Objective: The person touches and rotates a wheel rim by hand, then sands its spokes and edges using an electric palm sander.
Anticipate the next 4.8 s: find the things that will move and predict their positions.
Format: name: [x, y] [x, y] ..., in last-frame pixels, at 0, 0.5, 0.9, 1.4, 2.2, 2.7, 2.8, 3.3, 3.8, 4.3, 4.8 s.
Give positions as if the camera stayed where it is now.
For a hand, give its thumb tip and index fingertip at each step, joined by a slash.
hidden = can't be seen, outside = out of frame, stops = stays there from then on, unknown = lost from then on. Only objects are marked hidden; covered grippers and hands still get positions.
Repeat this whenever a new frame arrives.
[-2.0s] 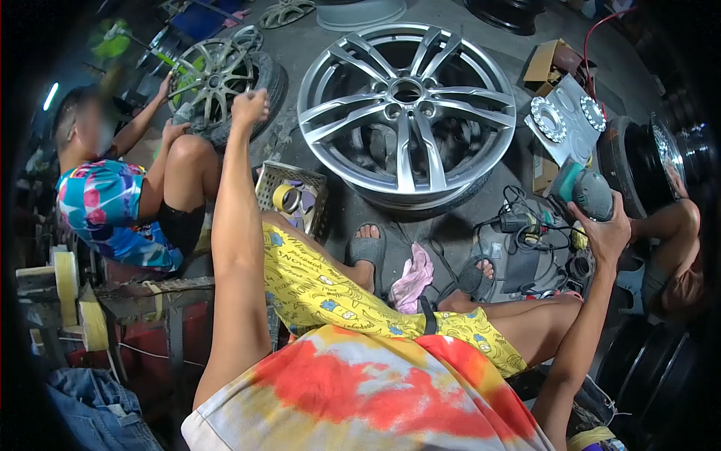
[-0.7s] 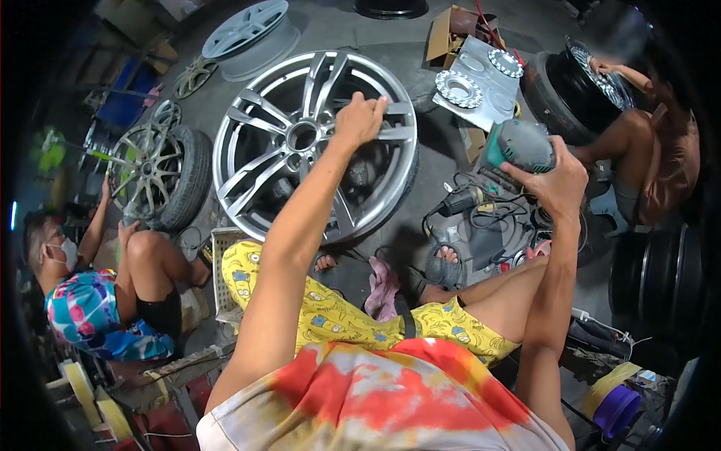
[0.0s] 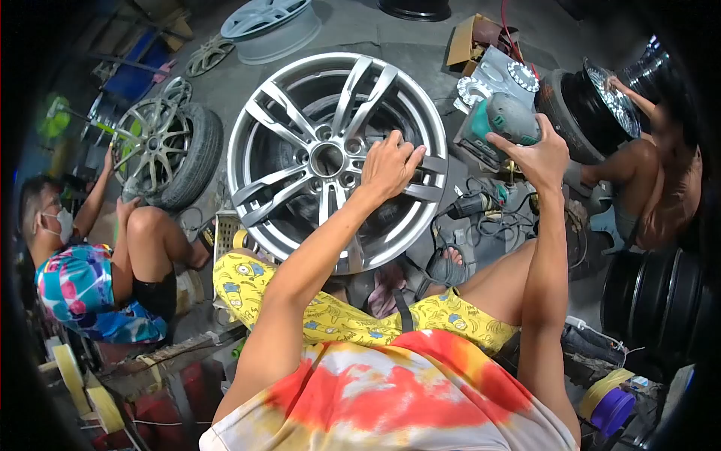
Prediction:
silver double-spoke alloy wheel rim: [330, 161] [331, 181] [331, 189] stops
teal and grey electric palm sander: [497, 126] [474, 114] [448, 106] [445, 106] [427, 108] [417, 96] [424, 100] [439, 108] [441, 105] [430, 113] [431, 111]
left hand: [422, 149]/[408, 153] [418, 179]/[409, 180] [413, 184]/[406, 188] [394, 162]/[384, 159] [362, 158]/[351, 158] [347, 164]/[335, 169] [345, 164]/[333, 167] [343, 164]/[333, 166] [337, 165]/[328, 166] [334, 165]/[326, 167] [329, 166]/[322, 169]
right hand: [492, 133]/[531, 117] [466, 124]/[508, 107] [439, 116]/[481, 92] [436, 116]/[475, 90] [425, 117]/[445, 70] [414, 105]/[432, 59] [420, 108]/[439, 63] [439, 113]/[455, 74] [441, 111]/[457, 77] [427, 123]/[450, 79] [428, 120]/[451, 77]

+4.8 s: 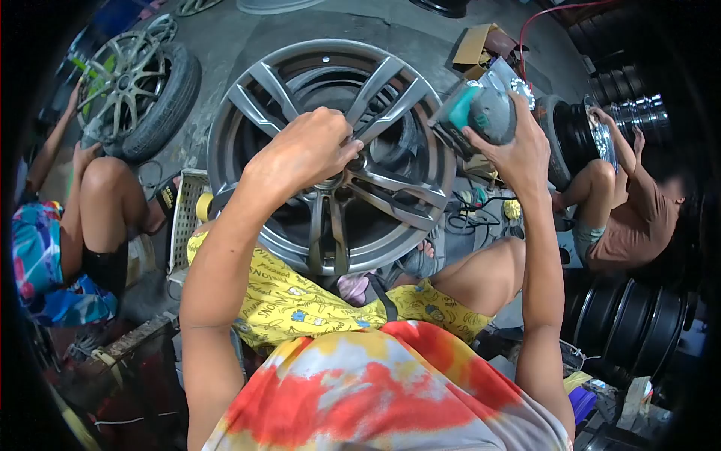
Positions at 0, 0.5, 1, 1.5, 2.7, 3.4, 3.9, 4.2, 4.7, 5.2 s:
silver double-spoke alloy wheel rim: [329, 167] [329, 167] [329, 167] [329, 161] [366, 106] [402, 107] [382, 101] [384, 94] [380, 96] [367, 96]
teal and grey electric palm sander: [475, 116] [479, 114] [454, 70] [502, 127] [532, 187] [537, 195] [532, 180] [527, 177] [522, 144] [494, 154]
left hand: [355, 143]/[341, 143] [356, 140]/[339, 141] [312, 132]/[298, 133] [215, 139]/[207, 156] [308, 19]/[282, 33] [423, 81]/[418, 63] [455, 163]/[460, 145] [441, 162]/[453, 143] [391, 184]/[405, 168] [398, 182]/[407, 173]
right hand: [470, 124]/[505, 92] [476, 120]/[509, 91] [451, 65]/[476, 42] [505, 126]/[532, 105] [533, 194]/[553, 171] [537, 200]/[559, 177] [534, 182]/[556, 162] [530, 176]/[552, 157] [519, 147]/[548, 131] [492, 157]/[522, 138]

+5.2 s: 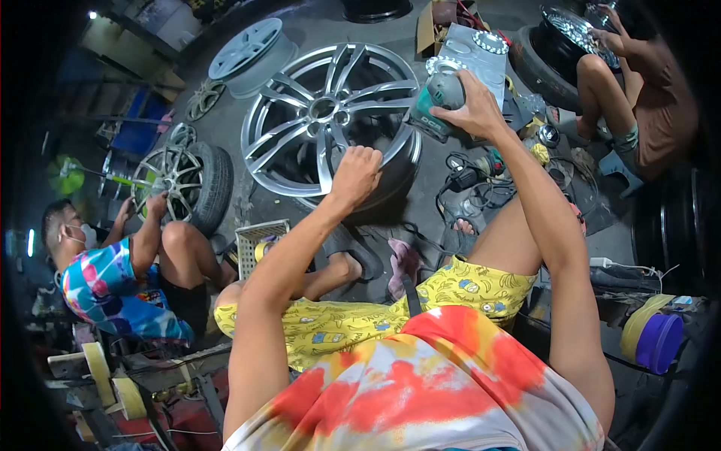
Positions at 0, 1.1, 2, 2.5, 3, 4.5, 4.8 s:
teal and grey electric palm sander: [437, 101] [430, 102] [434, 108] [426, 109] [425, 102] [426, 107] [419, 121]
left hand: [378, 171]/[376, 159] [314, 129]/[307, 135] [329, 134]/[315, 142] [331, 132]/[317, 140] [327, 135]/[314, 143] [332, 130]/[318, 138] [334, 133]/[322, 139]
right hand: [434, 104]/[454, 72] [426, 102]/[453, 75] [429, 110]/[456, 81] [420, 115]/[441, 78] [420, 111]/[438, 72] [422, 113]/[446, 78] [416, 133]/[438, 94]

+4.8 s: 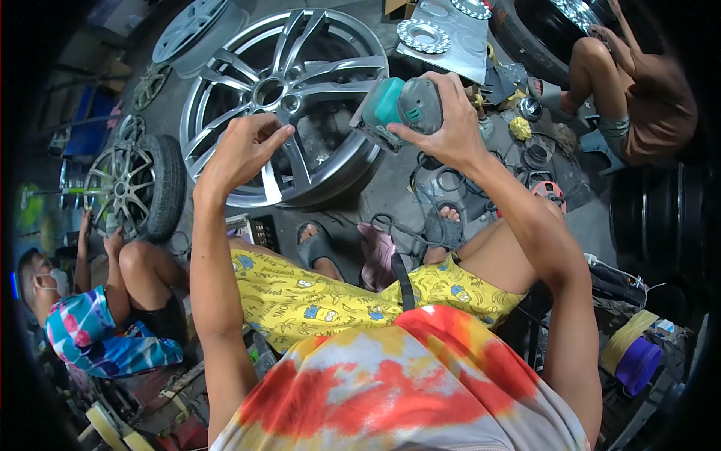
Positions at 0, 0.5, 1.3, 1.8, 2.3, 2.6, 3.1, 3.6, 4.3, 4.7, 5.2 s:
silver double-spoke alloy wheel rim: [276, 100] [276, 100] [279, 100] [292, 117] [307, 142] [312, 149] [320, 160] [318, 156] [333, 159] stops
teal and grey electric palm sander: [398, 109] [438, 76] [474, 71] [465, 70] [477, 83] [475, 109] [454, 98] [345, 26] [307, 26] [341, 23] [304, 18]
left hand: [290, 129]/[274, 135] [304, 128]/[292, 130] [394, 88]/[361, 61] [414, 145]/[390, 104] [420, 198]/[410, 155] [421, 206]/[416, 164] [421, 218]/[419, 175] [324, 165]/[317, 149] [230, 107]/[222, 117] stops
right hand: [394, 125]/[422, 74] [431, 76]/[464, 44] [465, 66]/[505, 39] [460, 67]/[498, 39] [473, 81]/[506, 51] [468, 113]/[499, 80] [445, 101]/[480, 73] [339, 29]/outside [315, 37]/outside [347, 34]/outside [317, 29]/outside

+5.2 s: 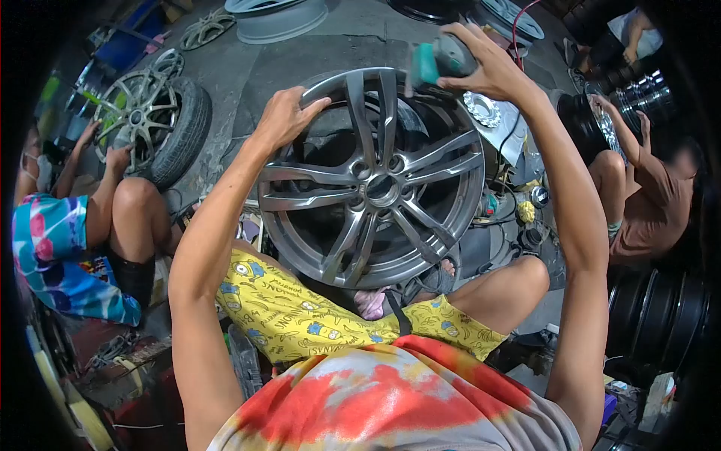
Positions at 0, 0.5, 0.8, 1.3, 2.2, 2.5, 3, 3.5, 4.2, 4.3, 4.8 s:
teal and grey electric palm sander: [439, 62] [425, 51] [460, 69] [453, 77] [476, 95] [437, 64] [446, 65] [474, 86] [493, 119] stops
left hand: [328, 99]/[306, 102] [326, 99]/[304, 102] [328, 99]/[309, 100] [327, 98]/[307, 99] [329, 98]/[308, 99] [325, 97]/[307, 99] [318, 78]/[302, 99] stops
right hand: [443, 77]/[443, 28] [429, 63]/[421, 17] [463, 83]/[470, 40] [454, 91]/[469, 51] [475, 106]/[488, 65] [437, 75]/[447, 30] [446, 75]/[458, 30] [475, 90]/[486, 55] [489, 124]/[512, 92] stops

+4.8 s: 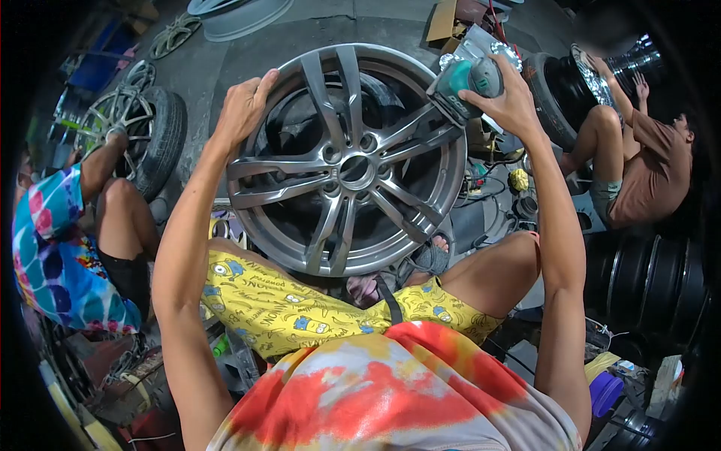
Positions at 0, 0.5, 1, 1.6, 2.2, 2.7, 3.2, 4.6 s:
silver double-spoke alloy wheel rim: [353, 167] [352, 167] [354, 166] [349, 164] [351, 165] [332, 118] [321, 97] [330, 90]
teal and grey electric palm sander: [466, 86] [365, 29] [471, 94] [501, 164] [510, 155] [504, 153] [504, 124] [469, 102]
left hand: [274, 70]/[264, 86] [270, 68]/[260, 88] [273, 67]/[261, 85] [239, 185]/[234, 207] [253, 201]/[250, 202] [226, 129]/[211, 142] [225, 70]/[215, 77] [386, 176]/[400, 153]
right hand: [464, 89]/[486, 52] [359, 29]/outside [471, 98]/[491, 67] [500, 168]/[512, 132] [513, 160]/[526, 126] [508, 158]/[519, 125] [503, 130]/[521, 100] [465, 102]/[493, 70]

